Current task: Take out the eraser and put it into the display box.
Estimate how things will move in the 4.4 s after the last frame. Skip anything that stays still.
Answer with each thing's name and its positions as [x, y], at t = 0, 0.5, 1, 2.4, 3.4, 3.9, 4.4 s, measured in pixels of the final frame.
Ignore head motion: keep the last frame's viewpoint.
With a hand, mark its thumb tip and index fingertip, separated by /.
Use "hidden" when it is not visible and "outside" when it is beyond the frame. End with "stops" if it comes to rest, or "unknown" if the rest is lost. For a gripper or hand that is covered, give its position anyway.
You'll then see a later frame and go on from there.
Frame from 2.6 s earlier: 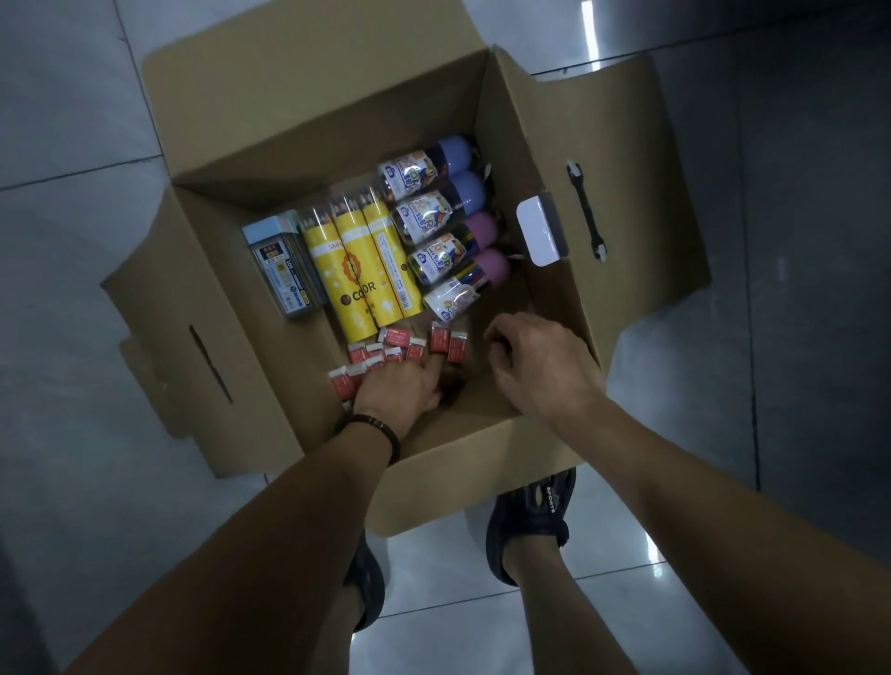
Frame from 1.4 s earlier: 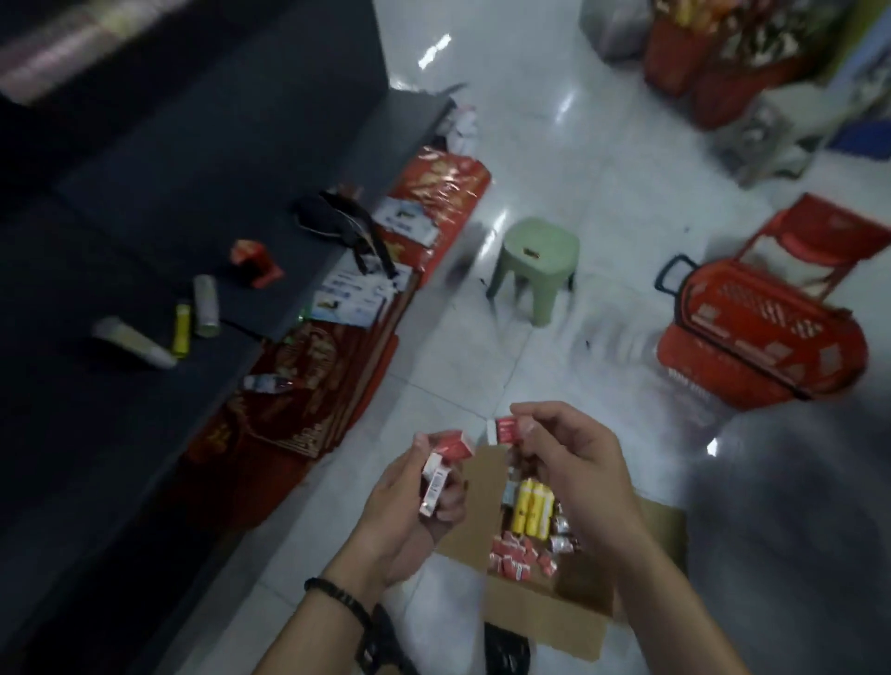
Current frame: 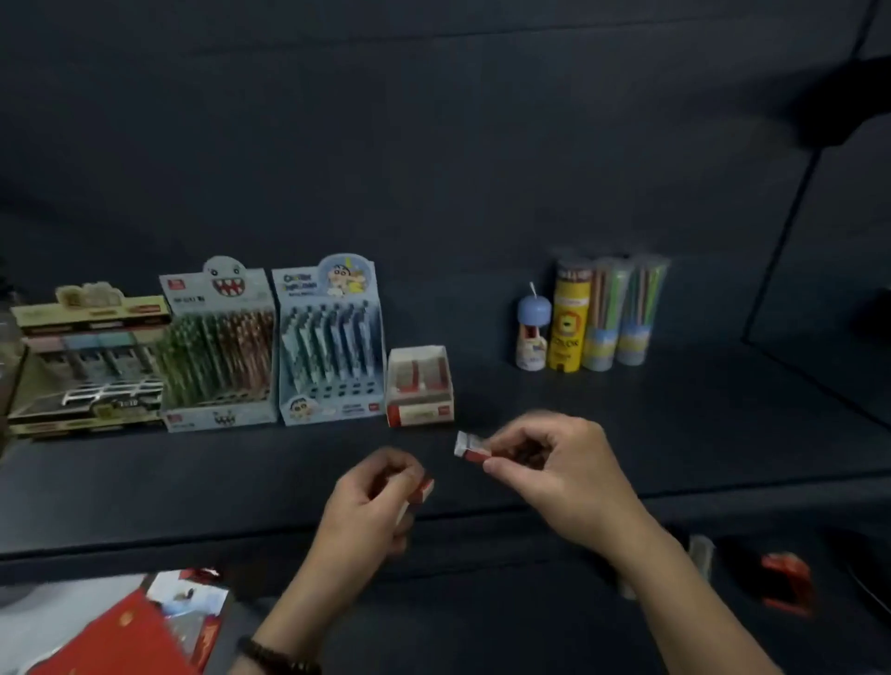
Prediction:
red and white eraser: [472, 448] [409, 382] [407, 399] hidden hidden hidden hidden
red and white eraser: [423, 488] [387, 409] [386, 413] [364, 392] [375, 388] [390, 376] [392, 369]
red and white eraser: [402, 514] hidden hidden [374, 406] [377, 408] [369, 396] [361, 394]
left hand: [413, 474]/[417, 486] [388, 404]/[389, 392] [385, 406]/[389, 398] [373, 399]/[375, 376] [365, 403]/[371, 382] [369, 398]/[379, 374] [366, 400]/[375, 374]
right hand: [487, 465]/[488, 457] [416, 379]/[414, 379] [420, 393]/[411, 393] [431, 384]/[427, 382] [379, 393]/[379, 372] [394, 385]/[392, 367] [401, 372]/[403, 369]

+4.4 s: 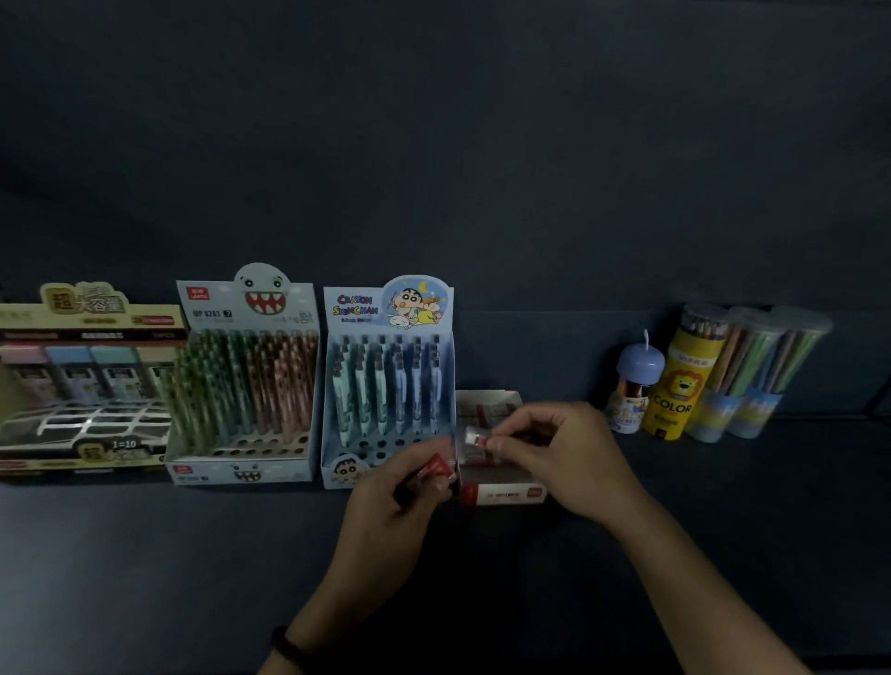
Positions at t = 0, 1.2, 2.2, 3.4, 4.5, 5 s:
red and white eraser: [436, 470] [446, 462] [510, 455] hidden hidden hidden
left hand: [441, 478]/[456, 444] [439, 473]/[438, 448] [482, 523]/[493, 487] [532, 566]/[547, 570] unknown
right hand: [490, 446]/[494, 443] [466, 435]/[463, 446] [515, 467]/[522, 456] [660, 632]/[654, 629] unknown

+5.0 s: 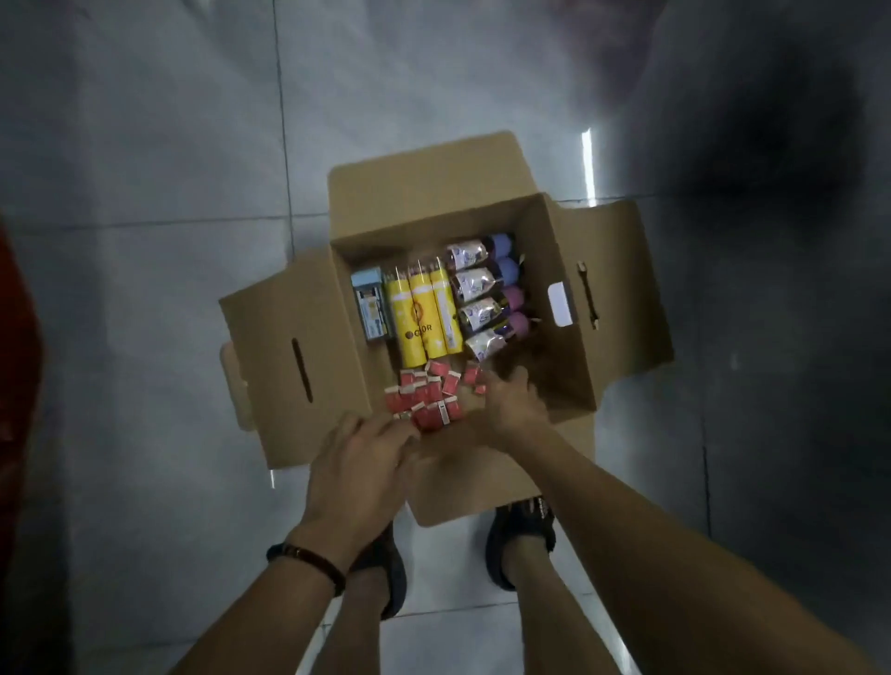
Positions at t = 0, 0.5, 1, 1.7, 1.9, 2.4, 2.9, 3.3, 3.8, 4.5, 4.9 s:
red and white eraser: hidden hidden hidden [384, 382] outside hidden hidden hidden hidden hidden hidden
left hand: [410, 453]/[418, 439] [412, 430]/[407, 418] [409, 431]/[408, 419] [352, 355]/[411, 362] outside/[122, 438] unknown
right hand: [470, 411]/[483, 377] [444, 374]/[497, 361] [446, 372]/[497, 362] [363, 458]/[390, 367] unknown

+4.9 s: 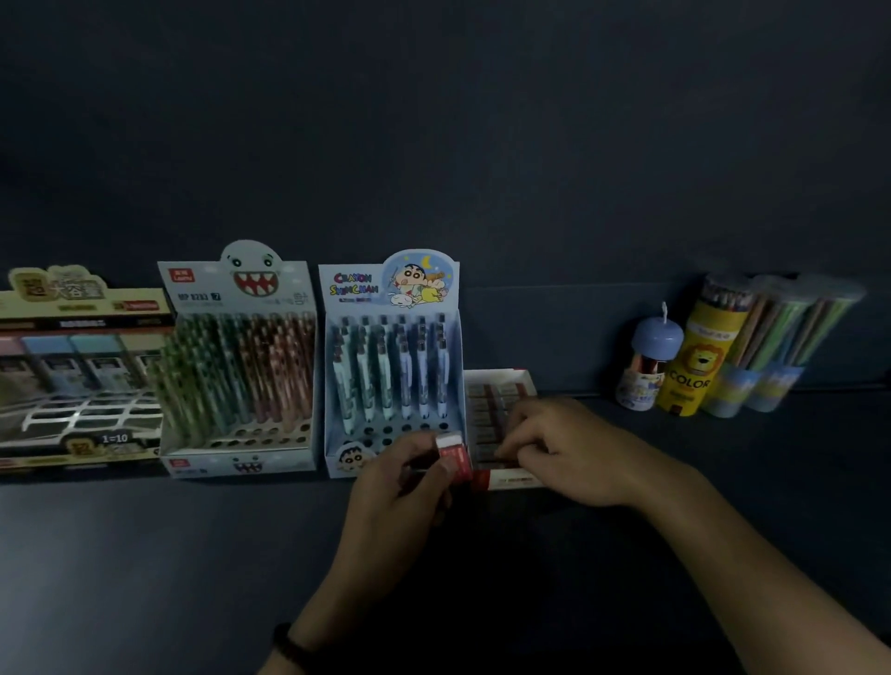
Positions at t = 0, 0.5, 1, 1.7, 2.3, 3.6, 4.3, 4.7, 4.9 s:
red and white eraser: [454, 457] [474, 441] [535, 433] hidden hidden hidden hidden hidden hidden
red and white eraser: hidden hidden [448, 461] [441, 448] [455, 436] [481, 390] hidden hidden hidden
left hand: [447, 459]/[456, 455] [461, 442]/[472, 434] [445, 472]/[473, 446] [446, 451]/[471, 425] [445, 432]/[452, 408] [489, 483]/[509, 465] outside unknown
right hand: [516, 448]/[494, 457] [491, 453]/[488, 453] [548, 433]/[540, 426] [549, 449]/[524, 462] [515, 440]/[507, 405] [496, 387]/[480, 389] outside unknown

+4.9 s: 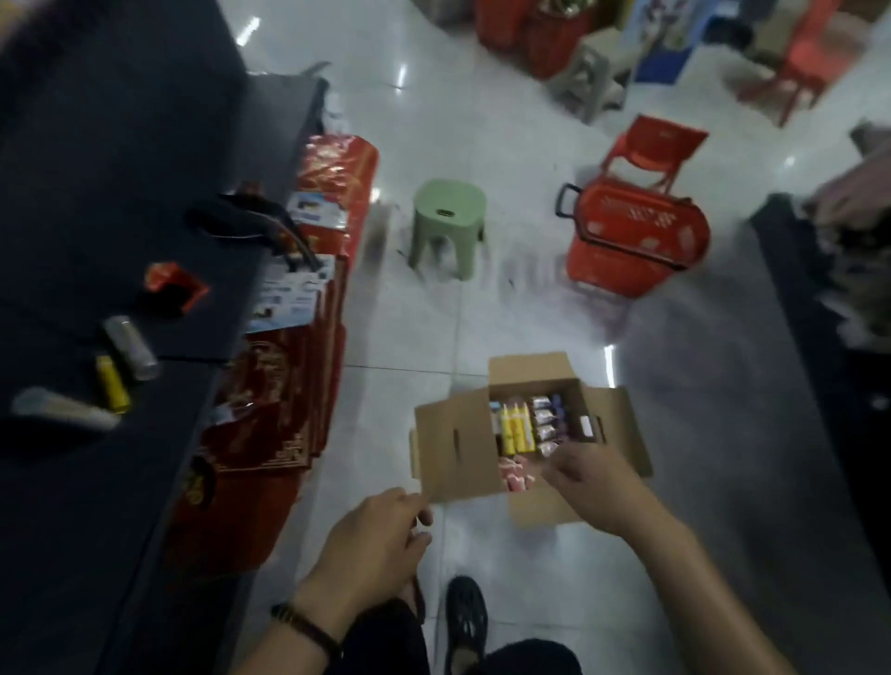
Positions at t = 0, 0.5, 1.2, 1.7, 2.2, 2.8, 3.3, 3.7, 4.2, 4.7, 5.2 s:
red and white eraser: hidden hidden hidden hidden hidden hidden [528, 468] [529, 410] [462, 347] [202, 480] hidden
red and white eraser: hidden hidden hidden hidden hidden hidden hidden [525, 416] [455, 366] [193, 526] hidden
left hand: [432, 527]/[434, 521] [497, 464]/[502, 459] [512, 484]/[515, 476] [510, 481]/[514, 475] [509, 481]/[514, 475] [507, 479]/[513, 475] [512, 473]/[516, 471] [519, 403]/[533, 411] [460, 341]/[468, 323] [162, 487]/[184, 450] unknown
right hand: [543, 472]/[557, 486] [550, 463]/[553, 462] [512, 479]/[521, 471] [514, 482]/[516, 470] [509, 479]/[510, 469] [512, 481]/[516, 482] [524, 473]/[528, 470] [524, 422]/[530, 407] [486, 341]/[475, 298] [203, 497]/[182, 461] unknown

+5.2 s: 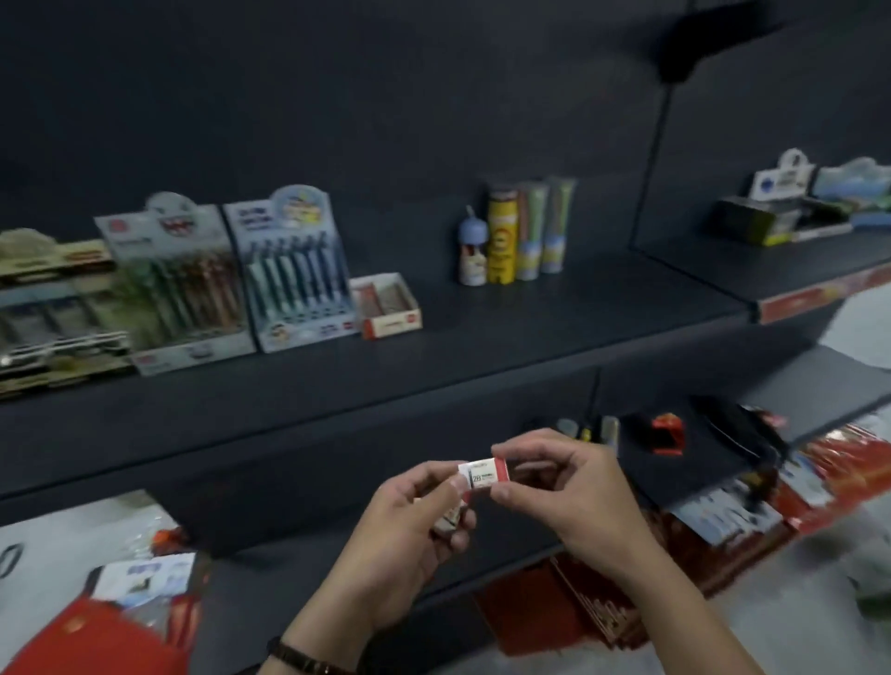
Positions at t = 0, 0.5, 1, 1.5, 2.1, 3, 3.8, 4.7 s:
red and white eraser: [483, 473] [368, 318] [387, 276] [390, 284] hidden hidden hidden hidden
red and white eraser: [448, 520] [333, 373] [354, 298] [358, 291] [352, 291] [369, 294] hidden hidden
red and white eraser: hidden [311, 372] [323, 314] [322, 311] [316, 309] [322, 298] [351, 282] [387, 293]
left hand: [465, 488]/[481, 481] [343, 382]/[345, 348] [346, 301]/[344, 290] [344, 297]/[351, 289] [335, 287]/[343, 289] [308, 274]/[317, 294] [343, 295]/[344, 269] [371, 327]/[381, 315]
right hand: [494, 491]/[495, 456] [381, 326]/[383, 318] [393, 269]/[393, 271] [391, 277]/[392, 286] [359, 297]/[354, 285] [377, 291]/[372, 293] [357, 292]/[348, 273] [397, 287]/[392, 294]

